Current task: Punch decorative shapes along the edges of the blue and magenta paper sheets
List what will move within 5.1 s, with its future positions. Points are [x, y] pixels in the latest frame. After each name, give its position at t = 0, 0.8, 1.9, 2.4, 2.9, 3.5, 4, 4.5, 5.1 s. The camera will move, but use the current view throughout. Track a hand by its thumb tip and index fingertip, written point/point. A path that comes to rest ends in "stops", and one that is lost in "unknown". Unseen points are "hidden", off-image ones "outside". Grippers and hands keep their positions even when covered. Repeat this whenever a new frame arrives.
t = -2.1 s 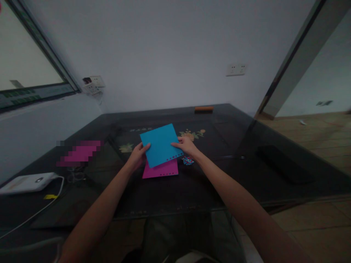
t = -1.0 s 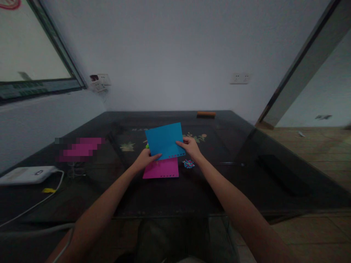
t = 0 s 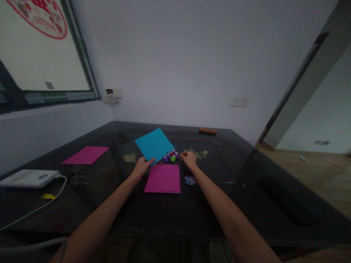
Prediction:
blue paper sheet: [155, 146] [156, 146] [182, 144] [183, 148] [183, 148] [185, 148] [187, 149] stops
purple craft punch: [177, 155] [177, 154] [198, 162] [194, 168] stops
left hand: [157, 158]/[156, 160] [157, 159]/[156, 160] [185, 159]/[184, 160] [186, 164]/[184, 164] [185, 163]/[183, 166] [186, 164]/[183, 167] [187, 166]/[185, 168] stops
right hand: [180, 154]/[181, 155] [176, 153]/[180, 156] [194, 164]/[194, 161] [192, 170]/[191, 164] [194, 167]/[192, 164] stops

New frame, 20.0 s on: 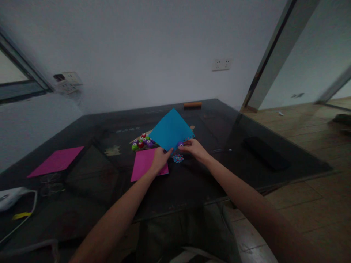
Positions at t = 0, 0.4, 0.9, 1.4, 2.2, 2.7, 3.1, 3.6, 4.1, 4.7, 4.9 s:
blue paper sheet: [171, 131] [171, 132] [173, 135] [171, 134] [173, 133] [173, 135] [171, 130] [164, 130] stops
purple craft punch: [180, 145] [180, 146] [180, 149] [180, 146] [180, 145] [181, 147] [181, 146] [187, 141] [191, 155] [179, 154] [182, 149]
left hand: [173, 148]/[173, 149] [173, 148]/[172, 151] [173, 150]/[170, 154] [169, 146]/[168, 150] [170, 147]/[169, 147] [170, 147]/[169, 146] [169, 145]/[166, 152] [166, 144]/[163, 152] stops
right hand: [178, 148]/[180, 144] [178, 149]/[180, 144] [178, 151]/[180, 147] [178, 150]/[180, 145] [179, 146]/[180, 144] [180, 146]/[182, 146] [179, 141]/[180, 142] [188, 135]/[183, 136] [190, 149]/[186, 156] [179, 147]/[175, 156] [183, 142]/[177, 152]

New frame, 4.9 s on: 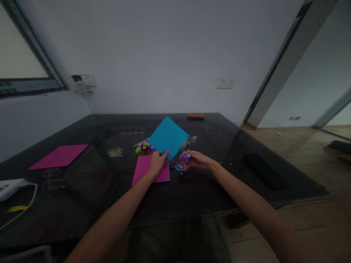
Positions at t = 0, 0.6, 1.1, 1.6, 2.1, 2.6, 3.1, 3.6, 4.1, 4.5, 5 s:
blue paper sheet: [168, 137] [169, 137] [169, 137] [164, 135] [163, 135] [161, 136] [160, 135] [174, 138] [179, 141] [179, 141] [201, 149]
purple craft punch: [185, 158] [190, 157] [186, 158] [193, 149] [205, 137] [202, 142] [202, 141] [203, 142] hidden hidden hidden
left hand: [169, 151]/[165, 158] [169, 151]/[165, 158] [169, 150]/[167, 157] [166, 148]/[163, 155] [165, 147]/[162, 150] [163, 146]/[161, 148] [161, 145]/[159, 146] [169, 148]/[165, 153] [169, 148]/[167, 152] [166, 148]/[165, 145] [189, 151]/[191, 151]
right hand: [188, 151]/[180, 160] [193, 151]/[185, 156] [188, 154]/[184, 159] [196, 147]/[191, 145] [202, 137]/[203, 137] [201, 142]/[201, 140] [203, 143]/[202, 139] [207, 133]/[206, 134] [191, 142]/[193, 141] [192, 139]/[194, 142] [211, 147]/[211, 146]

